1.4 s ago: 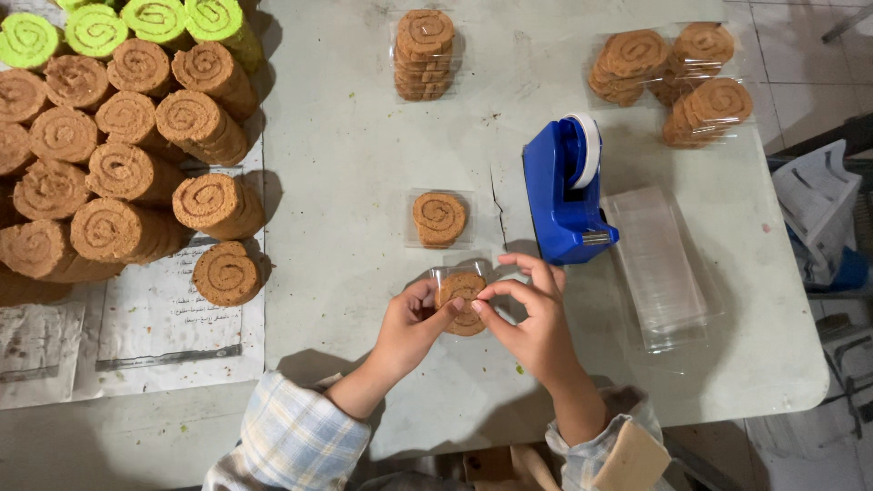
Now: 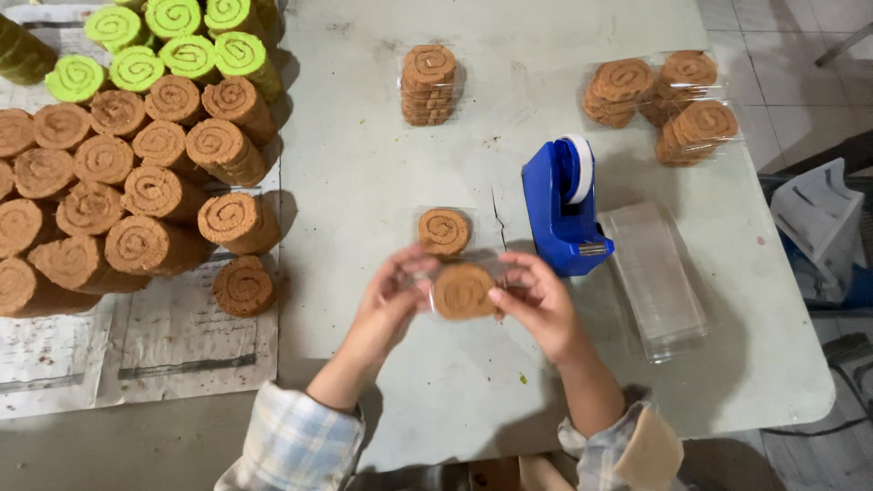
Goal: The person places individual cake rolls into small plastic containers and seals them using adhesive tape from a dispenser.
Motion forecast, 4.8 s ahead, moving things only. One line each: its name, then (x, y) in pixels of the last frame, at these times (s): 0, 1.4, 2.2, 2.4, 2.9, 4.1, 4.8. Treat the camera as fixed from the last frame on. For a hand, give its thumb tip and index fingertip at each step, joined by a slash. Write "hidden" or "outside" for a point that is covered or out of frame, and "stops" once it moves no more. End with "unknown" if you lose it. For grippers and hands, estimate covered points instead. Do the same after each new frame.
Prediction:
wrapped brown cake roll slice: (464, 291) (445, 225) stops
clear plastic wrapper: hidden hidden (664, 266) (684, 287) (493, 329) hidden hidden
left hand: (441, 296)/(435, 255) (515, 318)/(515, 318) (543, 325)/(545, 325) (553, 328)/(548, 326) (486, 332)/(511, 293) (310, 282)/(346, 279) (314, 290)/(349, 282)
right hand: (490, 298)/(499, 261) (624, 311)/(657, 283) (664, 308)/(661, 301) (699, 318)/(693, 311) (528, 327)/(526, 300) (237, 311)/(194, 283) (228, 285)/(201, 283)

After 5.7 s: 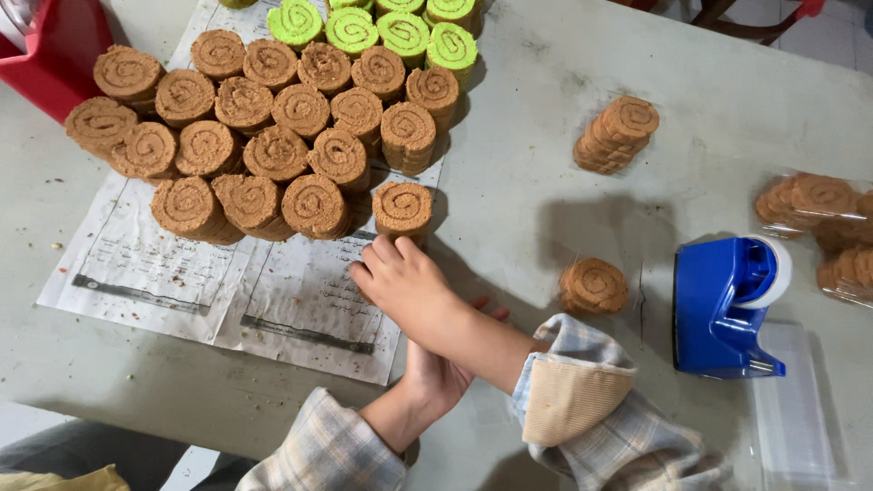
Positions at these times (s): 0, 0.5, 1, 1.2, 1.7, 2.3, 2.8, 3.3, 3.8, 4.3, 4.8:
brown cake roll slice: (378, 277) (381, 279) (387, 283) (383, 286) (383, 286) (403, 282) (542, 348) (613, 405) (625, 436) (609, 400) (608, 417)
clear plastic wrapper: hidden hidden hidden hidden hidden (502, 386) (519, 415) (580, 442) (616, 461) (609, 429) (606, 441)
left hand: (449, 302)/(486, 304) (451, 306)/(489, 307) (445, 312)/(482, 309) (448, 313)/(485, 308) (448, 317)/(487, 309) (436, 305)/(487, 302) (475, 307)/(542, 323) (570, 335)/(626, 377) (584, 347)/(639, 390) (570, 338)/(615, 350) (584, 344)/(639, 379)
right hand: (365, 273)/(364, 270) (373, 268)/(366, 264) (408, 308)/(374, 267) (404, 303)/(370, 271) (403, 298)/(369, 274) (409, 335)/(387, 266) (555, 356)/(531, 309) (626, 411)/(606, 367) (672, 446)/(641, 425) (590, 462)/(633, 369) (627, 455)/(622, 386)

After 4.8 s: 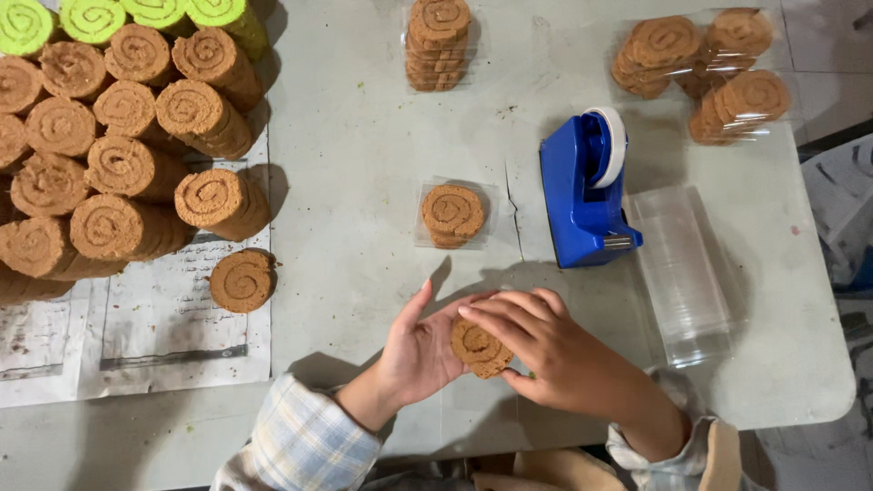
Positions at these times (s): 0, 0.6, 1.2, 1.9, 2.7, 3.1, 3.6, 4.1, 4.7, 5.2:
brown cake roll slice: (482, 342) (479, 341) (471, 331) (475, 335) (465, 321) (470, 315) (512, 311) (494, 326) (487, 322) (486, 321)
clear plastic wrapper: (473, 368) (473, 369) (471, 366) (475, 365) (461, 323) (473, 315) (510, 314) (496, 322) (490, 318) (486, 318)
left hand: (432, 281)/(501, 297) (430, 281)/(496, 293) (416, 275)/(489, 283) (416, 287)/(491, 285) (468, 336)/(473, 272) (470, 329)/(465, 268) (396, 291)/(474, 283) (475, 323)/(489, 296) (484, 324)/(488, 305) (486, 324)/(486, 310)
right hand: (499, 374)/(464, 314) (473, 380)/(464, 308) (496, 373)/(490, 333) (513, 365)/(522, 360) (497, 344)/(514, 300) (487, 328)/(502, 301) (532, 307)/(548, 269) (507, 325)/(523, 280) (500, 324)/(520, 278) (496, 322)/(517, 279)

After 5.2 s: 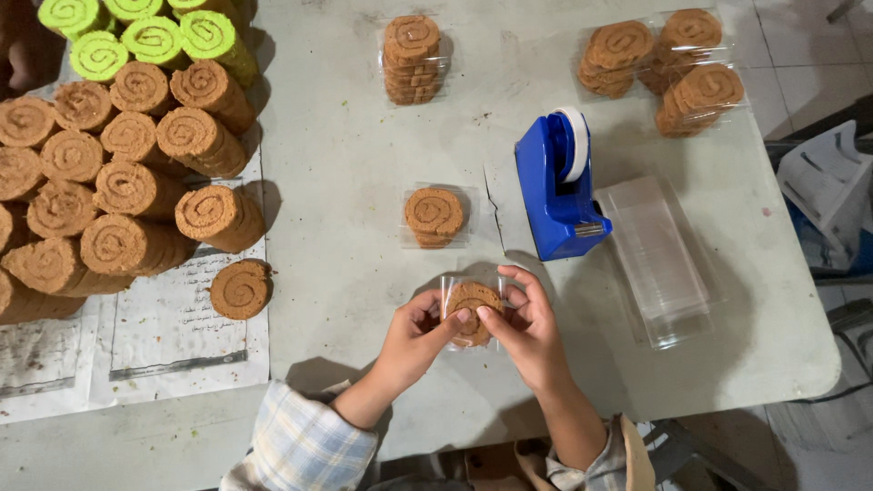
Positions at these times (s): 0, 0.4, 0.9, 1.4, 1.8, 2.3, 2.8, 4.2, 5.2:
right hand: (482, 313)/(499, 271) (482, 313)/(497, 275) (482, 315)/(497, 275) (489, 313)/(500, 271) (492, 309)/(504, 270) (494, 312)/(509, 270) (617, 219)/(616, 210) (588, 241)/(589, 244) (594, 242)/(591, 246)

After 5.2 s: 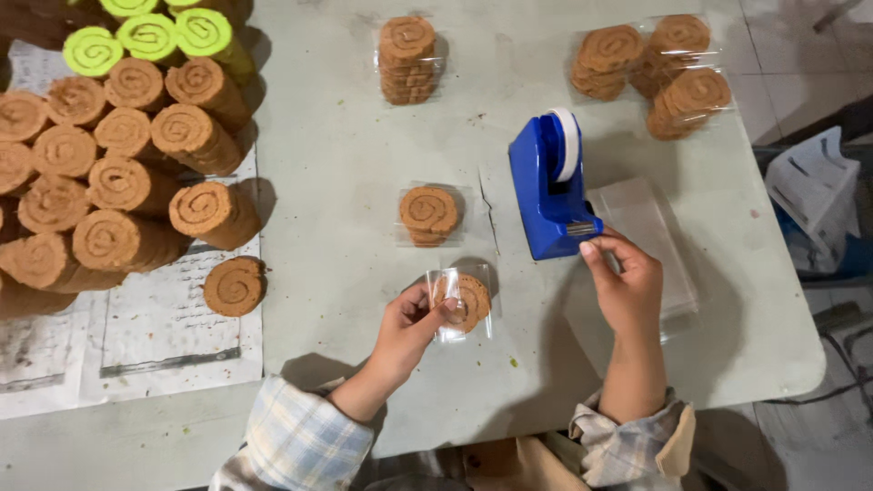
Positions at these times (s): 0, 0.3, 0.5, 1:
piece of clear adhesive tape: (589, 239) (603, 248) (537, 294) (461, 301)
right hand: (586, 242)/(584, 246) (597, 258)/(602, 262) (539, 288)/(540, 288) (468, 309)/(463, 306)

